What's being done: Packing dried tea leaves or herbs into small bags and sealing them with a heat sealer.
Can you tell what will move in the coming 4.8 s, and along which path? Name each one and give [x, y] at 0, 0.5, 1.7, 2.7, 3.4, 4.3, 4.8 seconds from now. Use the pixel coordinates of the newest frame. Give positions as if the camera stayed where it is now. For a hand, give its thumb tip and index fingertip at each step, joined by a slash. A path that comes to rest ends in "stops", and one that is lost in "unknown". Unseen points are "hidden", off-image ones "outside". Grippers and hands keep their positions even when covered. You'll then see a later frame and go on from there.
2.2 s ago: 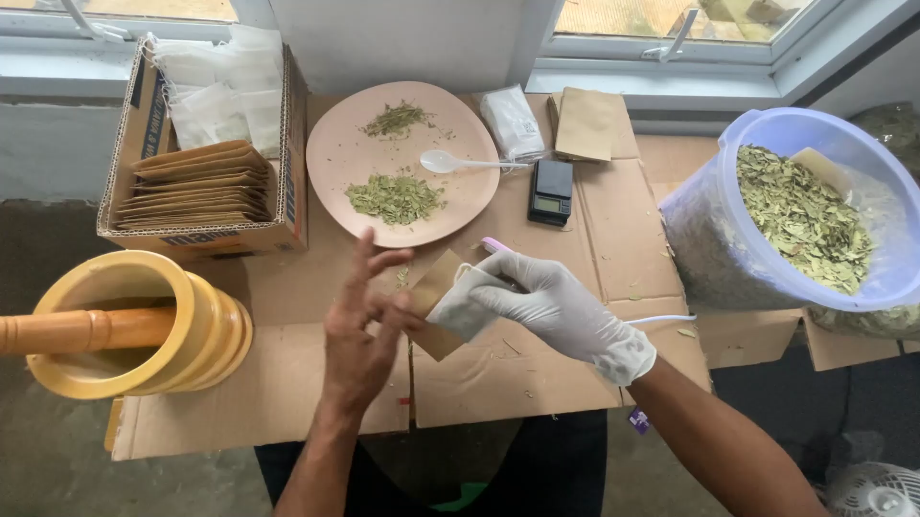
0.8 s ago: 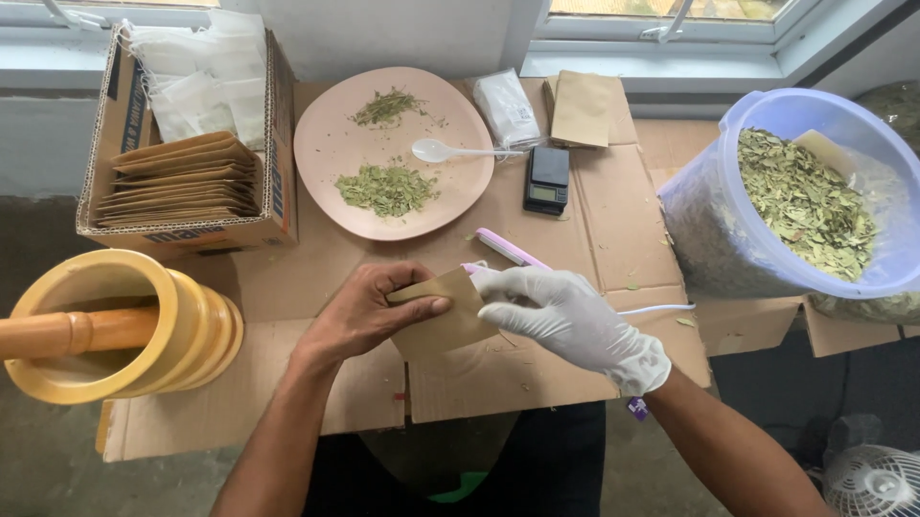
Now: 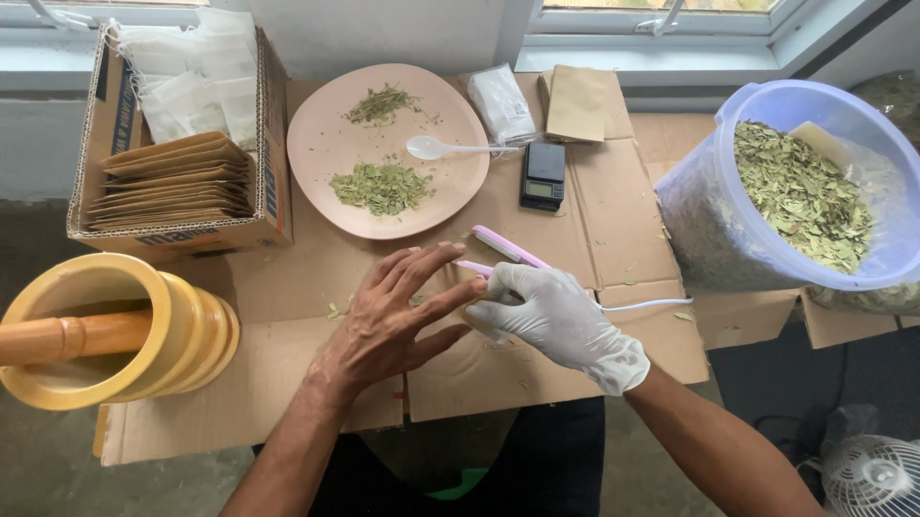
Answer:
white filled tea bag: [500, 330] [518, 335] [517, 332] [513, 352] hidden hidden [509, 284]
left hand: [467, 321]/[487, 286] [461, 305]/[477, 295] [452, 331]/[489, 239] [449, 330]/[473, 262] [436, 322]/[474, 252] [474, 361]/[489, 279] [491, 343]/[464, 278]
right hand: [464, 307]/[480, 304] [481, 293]/[497, 308] [478, 323]/[474, 299] [482, 320]/[472, 293] [484, 309]/[477, 281] [472, 311]/[464, 283] [491, 311]/[491, 293]

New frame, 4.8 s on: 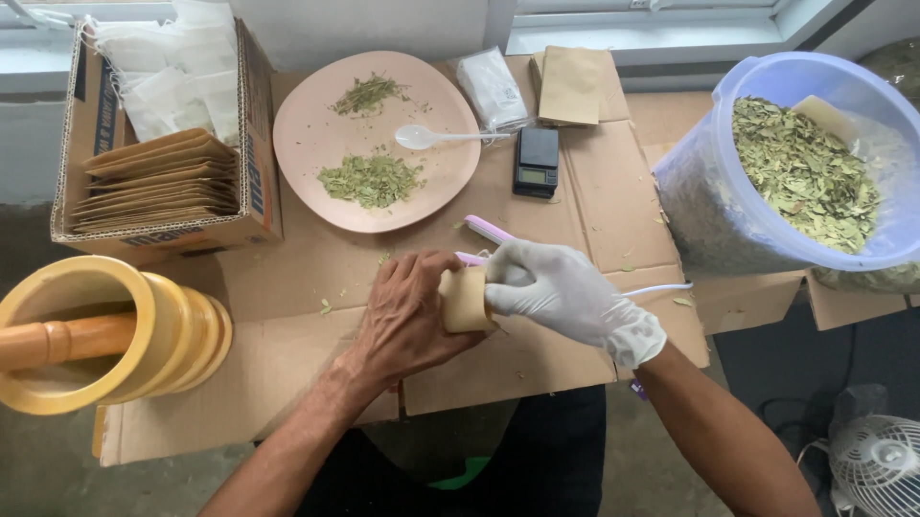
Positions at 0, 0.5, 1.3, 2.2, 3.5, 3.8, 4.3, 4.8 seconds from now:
brown kraft paper pouch: [464, 299] [468, 297] [485, 296] [487, 298] [494, 303] [498, 307] [494, 302] [489, 294]
white filled tea bag: [503, 273] [517, 279] [525, 322] hidden hidden [526, 324] [521, 326] [516, 329]
left hand: [486, 334]/[457, 268] [488, 337]/[461, 253] [481, 325]/[510, 287] [488, 337]/[491, 245] [503, 328]/[512, 276] [499, 330]/[520, 280] [466, 327]/[503, 232] [479, 316]/[495, 250]
right hand: [484, 301]/[485, 283] [513, 269]/[505, 251] [490, 300]/[497, 294] [506, 284]/[506, 291] [503, 280]/[509, 276] [494, 300]/[504, 284] [476, 305]/[470, 270] [501, 303]/[487, 275]

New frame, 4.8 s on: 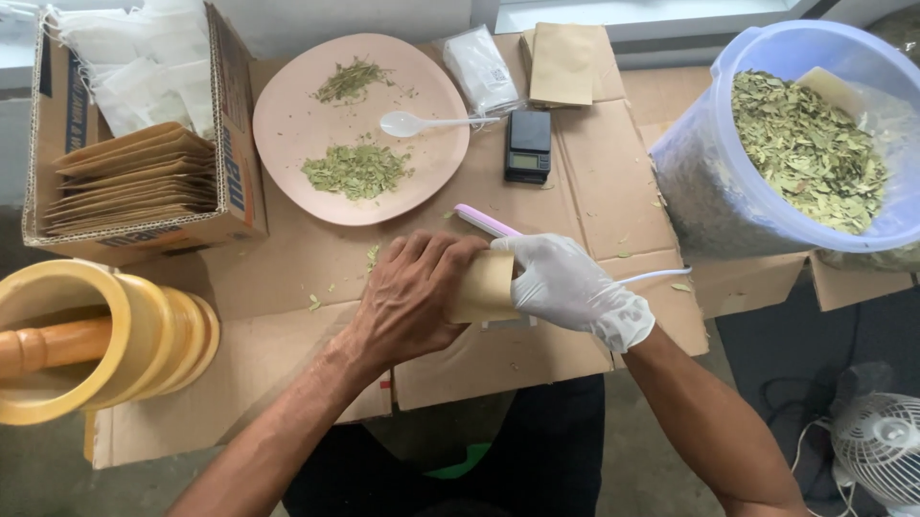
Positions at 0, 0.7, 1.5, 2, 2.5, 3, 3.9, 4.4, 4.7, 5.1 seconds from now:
brown kraft paper pouch: [482, 287] [487, 286] [483, 286] [467, 264] [457, 262] [451, 264] [453, 264] [456, 266] [450, 264] [456, 269]
white filled tea bag: [510, 322] [522, 290] [533, 265] [511, 233] [480, 239] hidden hidden hidden hidden hidden
left hand: [471, 310]/[485, 242] [500, 327]/[478, 257] [509, 330]/[472, 249] [503, 304]/[445, 228] [499, 295]/[433, 229] [495, 285]/[432, 233] [461, 272]/[436, 235] [396, 281]/[408, 294] [400, 271]/[416, 254] [402, 266]/[418, 243]
right hand: [494, 296]/[480, 267] [512, 280]/[494, 255] [517, 251]/[520, 225] [503, 249]/[516, 188] [483, 258]/[506, 180] [466, 289]/[482, 183] [448, 288]/[455, 249] [487, 252]/[492, 238] [485, 270]/[480, 246] [471, 286]/[446, 252]

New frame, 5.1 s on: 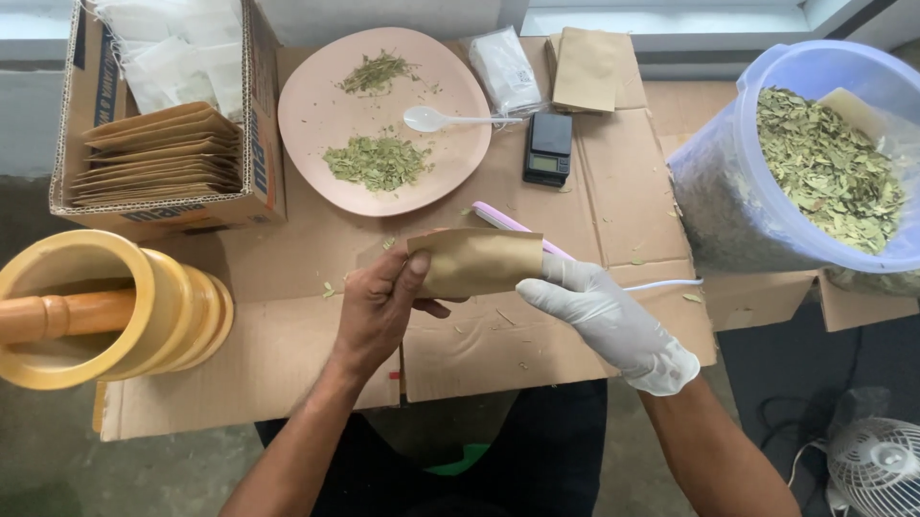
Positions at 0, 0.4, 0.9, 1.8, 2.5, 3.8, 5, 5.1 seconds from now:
brown kraft paper pouch: [474, 263] [478, 267] [489, 278] [484, 280] [481, 283] [460, 271] [444, 257] [447, 254]
left hand: [419, 257]/[435, 235] [427, 285]/[445, 264] [428, 271]/[464, 259] [436, 276]/[473, 281] [453, 299]/[467, 306] [421, 273]/[451, 261] [403, 262]/[434, 252] [402, 258]/[439, 245]
right hand: [492, 279]/[466, 245] [500, 281]/[468, 245] [514, 306]/[485, 267] [473, 292]/[457, 263] [480, 300]/[454, 264] [541, 237]/[548, 188] [508, 263]/[499, 249] [501, 261]/[499, 240]

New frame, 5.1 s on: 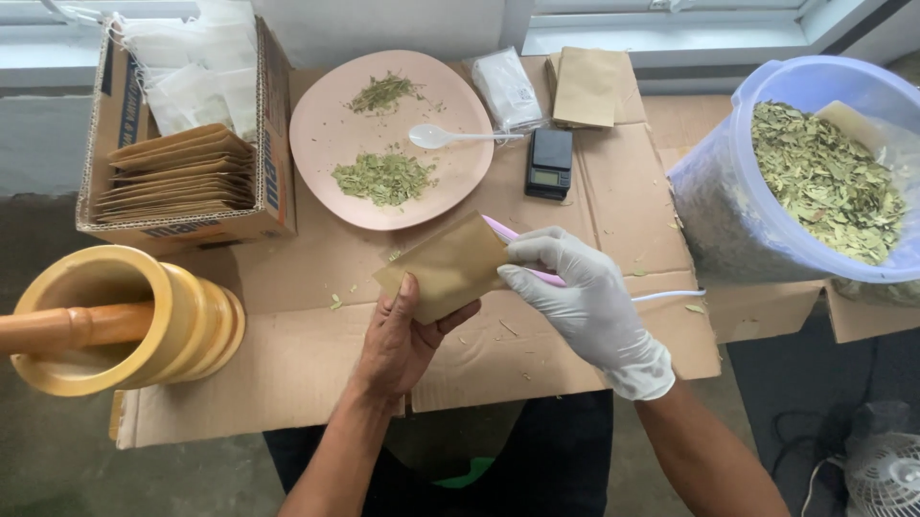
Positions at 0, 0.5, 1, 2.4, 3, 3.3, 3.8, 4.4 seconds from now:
brown kraft paper pouch: [448, 267] [476, 286] [458, 290] [459, 247] [455, 252] [466, 253] [457, 244] [450, 217]
left hand: [406, 272]/[441, 258] [465, 309]/[479, 283] [491, 261]/[452, 294] [468, 218]/[461, 223] [460, 199]/[460, 196] [467, 212]/[471, 203] [448, 192]/[450, 191] [442, 222]/[447, 209]
right hand: [501, 274]/[498, 253] [509, 259]/[501, 244] [476, 260]/[477, 237] [496, 227]/[499, 184] [474, 209]/[482, 213] [480, 210]/[485, 207] [478, 204]/[482, 203] [532, 238]/[541, 189]

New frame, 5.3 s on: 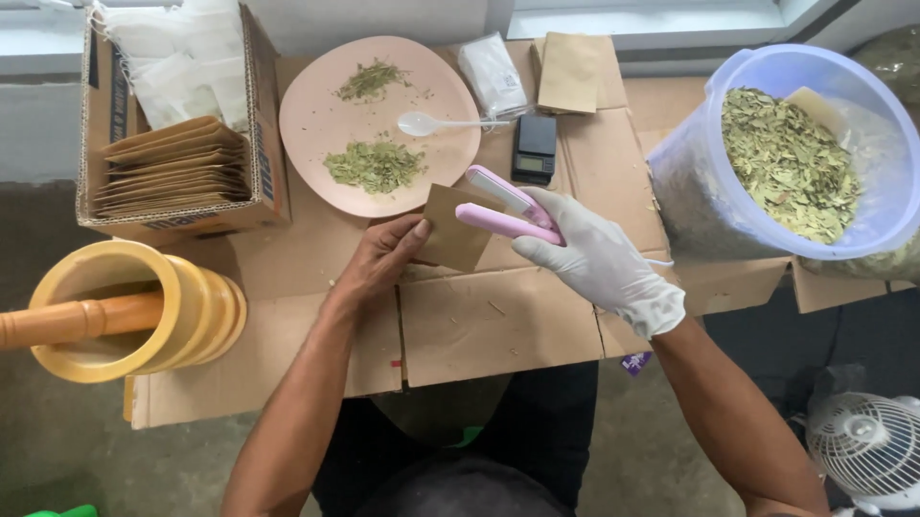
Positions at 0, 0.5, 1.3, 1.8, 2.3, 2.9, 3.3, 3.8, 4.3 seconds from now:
brown kraft paper pouch: [453, 230] [454, 230] [447, 210] stops
pink heat sealer: [513, 213] [491, 207] [481, 184] stops
left hand: [423, 223]/[445, 223] [422, 231]/[441, 231] [424, 205]/[435, 200] stops
right hand: [509, 250]/[518, 190] [497, 232]/[505, 205] [484, 202]/[489, 173] stops

